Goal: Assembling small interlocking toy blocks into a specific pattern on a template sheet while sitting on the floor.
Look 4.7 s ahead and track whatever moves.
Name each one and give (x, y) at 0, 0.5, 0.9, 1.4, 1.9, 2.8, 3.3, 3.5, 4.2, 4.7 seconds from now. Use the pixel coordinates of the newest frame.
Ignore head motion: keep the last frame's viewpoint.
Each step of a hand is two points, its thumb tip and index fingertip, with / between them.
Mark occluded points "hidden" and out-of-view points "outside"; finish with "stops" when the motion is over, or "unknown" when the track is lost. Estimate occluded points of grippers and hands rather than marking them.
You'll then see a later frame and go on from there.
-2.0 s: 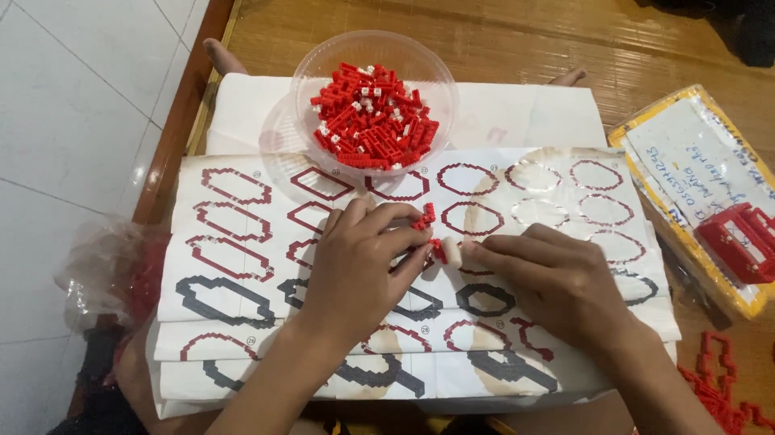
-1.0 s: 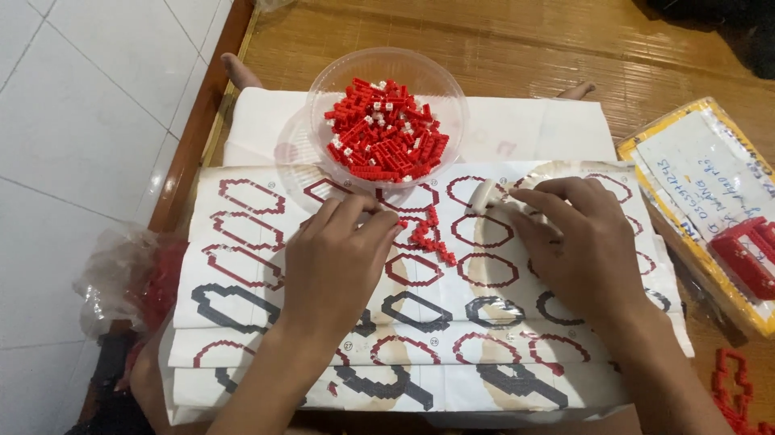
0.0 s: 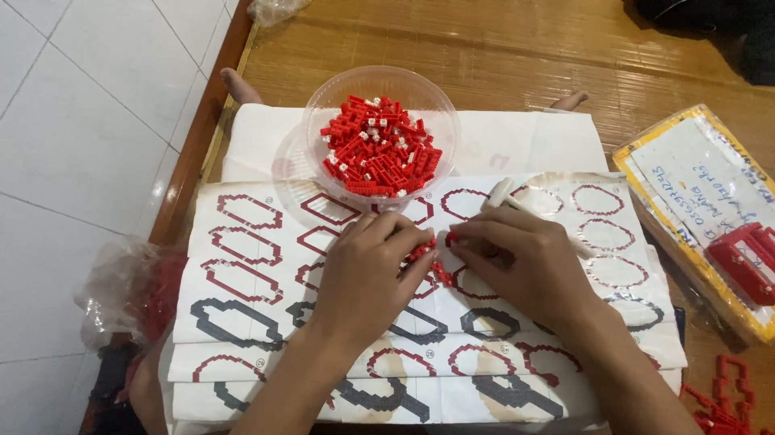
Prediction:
left hand: (434, 253)/(429, 236) (436, 258)/(431, 245) (438, 262)/(435, 248) (438, 261)/(436, 253) (434, 258)/(432, 237) (439, 266)/(428, 244) stops

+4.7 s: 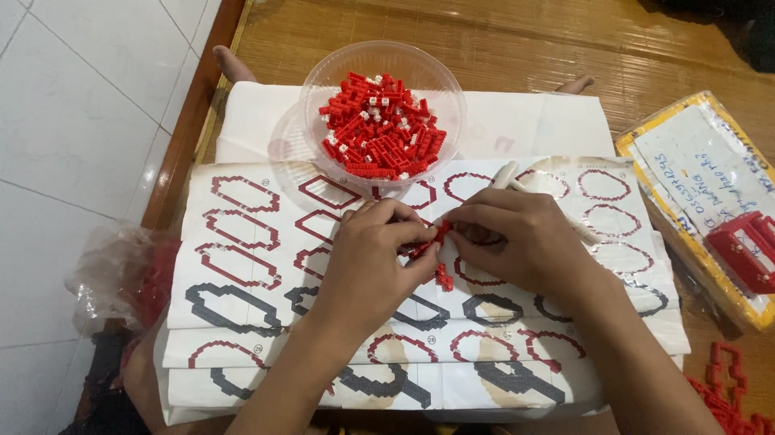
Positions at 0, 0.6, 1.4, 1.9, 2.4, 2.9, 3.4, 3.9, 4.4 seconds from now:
small white mallet: (518, 186) (518, 186) (486, 223) (466, 212) (482, 187) (479, 175) (474, 177) stops
right hand: (453, 237)/(447, 219) (453, 235)/(445, 224) (480, 224)/(466, 203) (473, 224)/(469, 212) (491, 198)/(487, 188) (484, 184)/(489, 175) stops

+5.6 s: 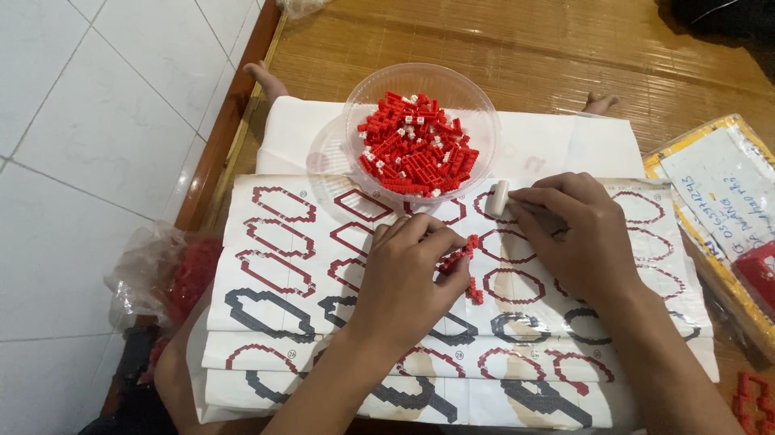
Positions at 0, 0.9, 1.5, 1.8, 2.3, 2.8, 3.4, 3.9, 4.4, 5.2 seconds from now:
small white mallet: (507, 201) (534, 200) stops
left hand: (462, 255)/(459, 251) (386, 146)/(392, 128) (404, 125)/(411, 110) (417, 94)/(420, 96) (453, 99)/(440, 91) (402, 106)/(395, 111) (403, 160)/(389, 161) (378, 138)/(388, 134) (383, 141)/(393, 133) (408, 120)/(417, 137)
right hand: (514, 208)/(517, 197) (464, 123)/(453, 115) (436, 114)/(425, 105) (451, 98)/(444, 97) (479, 112)/(464, 98) (461, 144)/(445, 138) (477, 129)/(440, 132) (449, 154)/(442, 144) (442, 153)/(437, 134) (481, 125)/(457, 120)

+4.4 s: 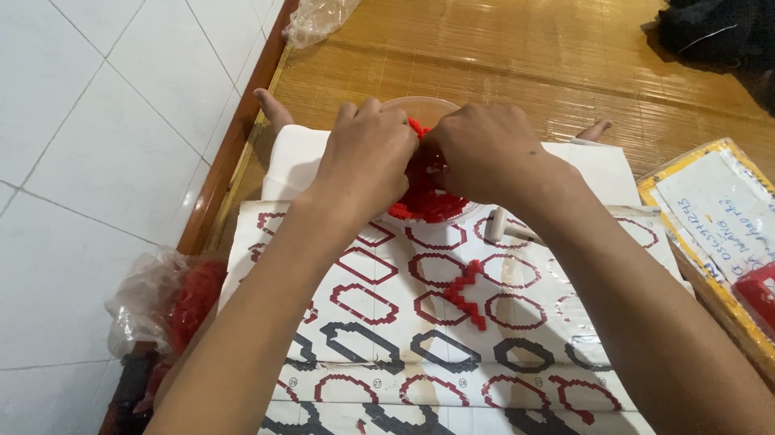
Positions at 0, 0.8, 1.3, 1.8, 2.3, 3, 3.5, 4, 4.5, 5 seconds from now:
left hand: (387, 168)/(396, 161) (411, 147)/(419, 163) (407, 143)/(406, 136) (384, 162)/(400, 149) (389, 155)/(400, 142) (393, 164)/(402, 150) (395, 159)/(404, 143) (395, 162)/(405, 144) (431, 273)/(434, 266) (421, 270)/(428, 243)
right hand: (444, 179)/(439, 161) (482, 153)/(458, 148) (444, 150)/(444, 140) (439, 166)/(443, 158) (436, 175)/(443, 172) (442, 174)/(440, 162) (440, 174)/(425, 166) (457, 168)/(445, 167) (489, 220)/(480, 206) (437, 174)/(429, 169)

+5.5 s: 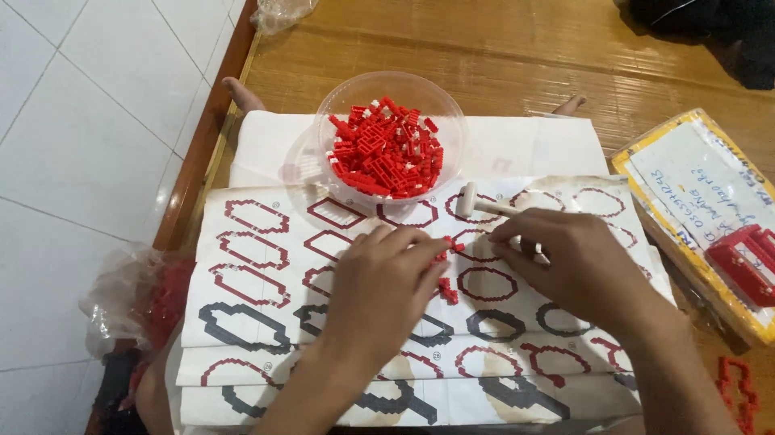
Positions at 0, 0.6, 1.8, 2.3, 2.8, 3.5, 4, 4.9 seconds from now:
small red block: hidden (469, 221) (468, 231) (455, 235) hidden hidden hidden hidden
left hand: (444, 265)/(450, 242) (464, 232)/(472, 228) (463, 238)/(463, 238) (457, 243)/(455, 238) (403, 238)/(413, 218) (411, 236)/(417, 223) (408, 239)/(414, 233) (406, 241)/(407, 238)
right hand: (497, 251)/(492, 243) (476, 245)/(472, 232) (478, 242)/(479, 231) (472, 245)/(479, 235) (472, 236)/(468, 231) (471, 239)/(467, 234) (472, 243)/(468, 234) (477, 246)/(476, 244)

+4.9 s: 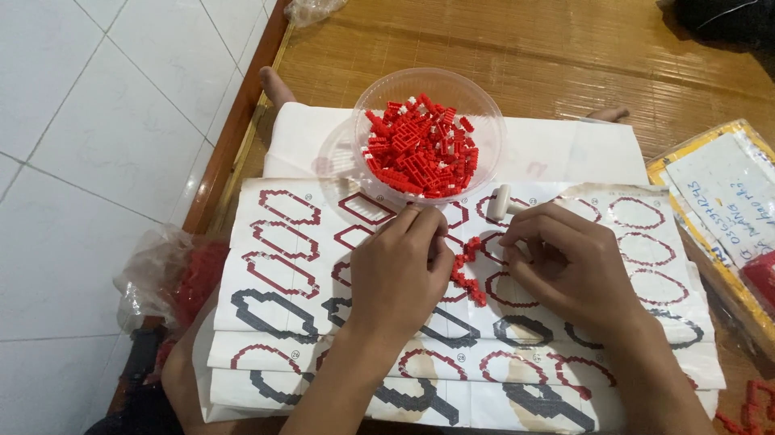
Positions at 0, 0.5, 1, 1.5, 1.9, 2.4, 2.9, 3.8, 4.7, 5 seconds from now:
left hand: (437, 240)/(439, 238) (438, 234)/(449, 222) (436, 233)/(443, 219) (437, 228)/(443, 215) (472, 250)/(466, 234) (470, 251)/(472, 243) (469, 252)/(471, 247) stops
right hand: (508, 251)/(508, 248) (503, 248)/(492, 240) (506, 241)/(501, 231) (516, 232)/(513, 229) (498, 248)/(498, 236) (488, 245)/(485, 236) (488, 251)/(482, 242) stops

